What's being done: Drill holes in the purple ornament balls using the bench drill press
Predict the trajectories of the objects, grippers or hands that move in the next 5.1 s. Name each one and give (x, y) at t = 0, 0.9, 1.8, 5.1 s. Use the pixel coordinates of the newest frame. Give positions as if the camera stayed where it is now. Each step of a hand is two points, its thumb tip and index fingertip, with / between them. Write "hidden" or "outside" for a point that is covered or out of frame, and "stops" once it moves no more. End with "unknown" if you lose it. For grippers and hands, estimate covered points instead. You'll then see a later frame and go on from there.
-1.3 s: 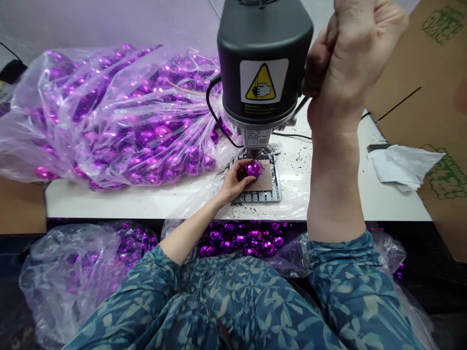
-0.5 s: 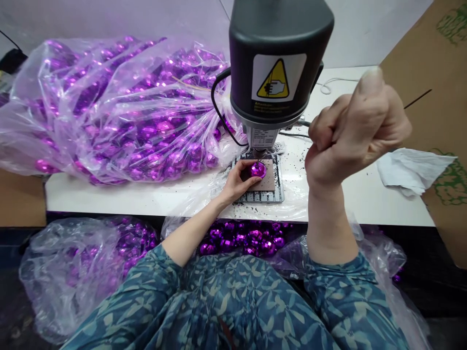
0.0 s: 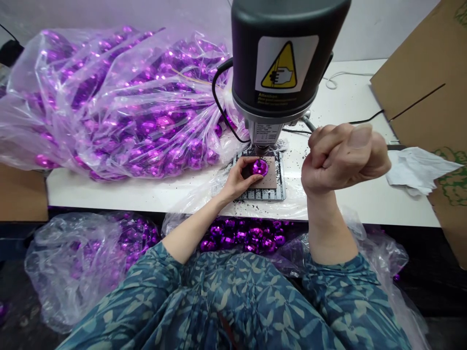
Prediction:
purple faceted ornament ball: (260, 168) (279, 231) hidden hidden
metal drill press feed lever: (310, 125) (313, 116) (317, 106) (324, 104)
left hand: (264, 176)/(257, 160) (276, 241)/(280, 230) unknown

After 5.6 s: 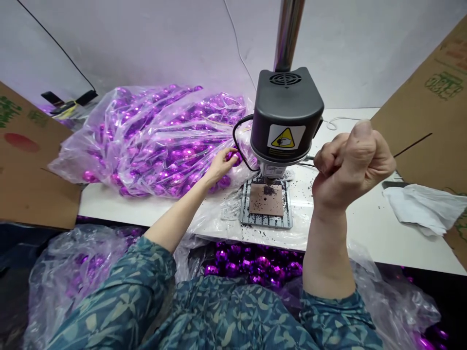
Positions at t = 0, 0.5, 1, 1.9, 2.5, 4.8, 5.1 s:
purple faceted ornament ball: (233, 157) (245, 187) (263, 192) (261, 191) (267, 195) hidden hidden
left hand: (239, 158)/(239, 153) (250, 188)/(248, 178) (264, 201)/(263, 185) (264, 196)/(261, 183) (269, 204)/(266, 187) unknown
right hand: (366, 122)/(336, 166) (364, 124)/(339, 164) (371, 131)/(343, 167) (368, 127)/(334, 159) (360, 127)/(337, 160) (365, 121)/(334, 155) (360, 114)/(337, 155)

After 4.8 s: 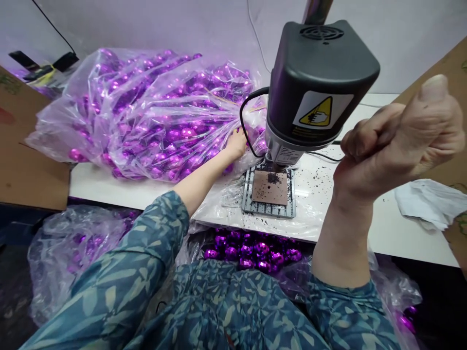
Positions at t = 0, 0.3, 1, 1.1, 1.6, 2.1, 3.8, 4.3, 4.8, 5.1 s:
purple faceted ornament ball: hidden (244, 136) (253, 178) (257, 179) (268, 183) (272, 184) hidden hidden hidden hidden
purple faceted ornament ball: hidden hidden hidden hidden hidden hidden hidden hidden (239, 138) (240, 164)
right hand: (466, 84)/(377, 140) (443, 79)/(381, 140) (441, 96)/(381, 141) (440, 100)/(378, 143) outside/(382, 150) (450, 122)/(378, 166) (436, 78)/(379, 135) (441, 77)/(384, 137) (442, 84)/(379, 139) (447, 83)/(380, 136)

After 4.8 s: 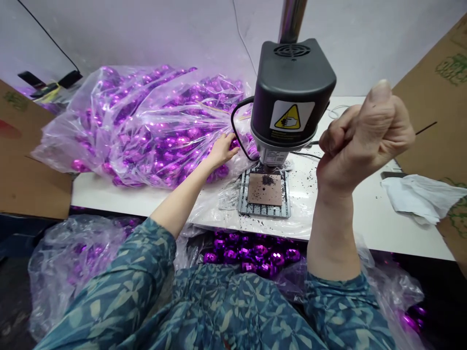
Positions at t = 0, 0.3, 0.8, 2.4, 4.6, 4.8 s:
purple faceted ornament ball: (233, 143) (235, 167) (259, 179) (266, 185) hidden hidden
metal drill press feed lever: (315, 143) (314, 144) (313, 145) (309, 153) (316, 141) (316, 142)
left hand: (238, 149)/(239, 139) (232, 161)/(235, 156) (260, 183)/(258, 170) (269, 194)/(264, 178) unknown
right hand: (383, 91)/(346, 137) (384, 90)/(347, 135) (384, 97)/(346, 139) (346, 164)/(333, 184) (385, 81)/(348, 131) (385, 80)/(344, 129)

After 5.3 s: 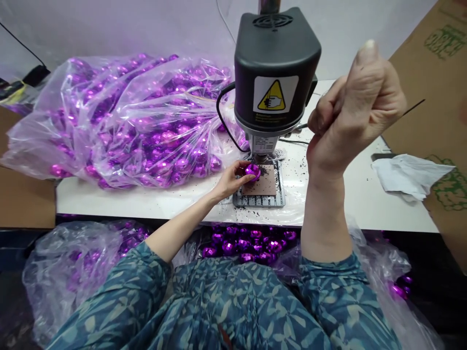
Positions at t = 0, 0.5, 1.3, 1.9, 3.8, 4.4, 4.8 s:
purple faceted ornament ball: (252, 172) (260, 176) (260, 176) (249, 236) hidden hidden hidden
metal drill press feed lever: (304, 126) (302, 127) (300, 138) (300, 125) (304, 121) (302, 126) (302, 127)
left hand: (255, 177)/(251, 164) (263, 184)/(258, 168) (263, 184)/(257, 168) (251, 243)/(250, 231) unknown
right hand: (377, 52)/(339, 110) (393, 58)/(339, 115) (324, 158)/(319, 174) (357, 42)/(340, 94) (374, 50)/(335, 117) (373, 53)/(332, 117) (380, 58)/(332, 120)

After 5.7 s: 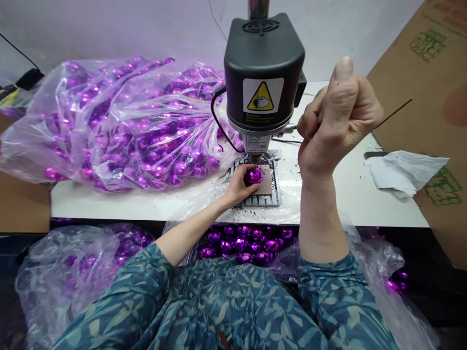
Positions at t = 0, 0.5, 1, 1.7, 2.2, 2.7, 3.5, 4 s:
purple faceted ornament ball: hidden hidden hidden hidden hidden hidden (210, 140) (236, 168)
left hand: (259, 184)/(255, 168) (260, 182)/(252, 168) (260, 182)/(252, 168) (261, 181)/(253, 168) (234, 261)/(239, 247) (223, 173)/(231, 171) (212, 141)/(214, 132) (240, 169)/(232, 161)
right hand: (349, 64)/(316, 117) (348, 79)/(320, 131) (325, 135)/(313, 163) (322, 132)/(312, 163) (332, 52)/(313, 70) (346, 35)/(321, 104) (350, 46)/(324, 108) (349, 47)/(321, 108)

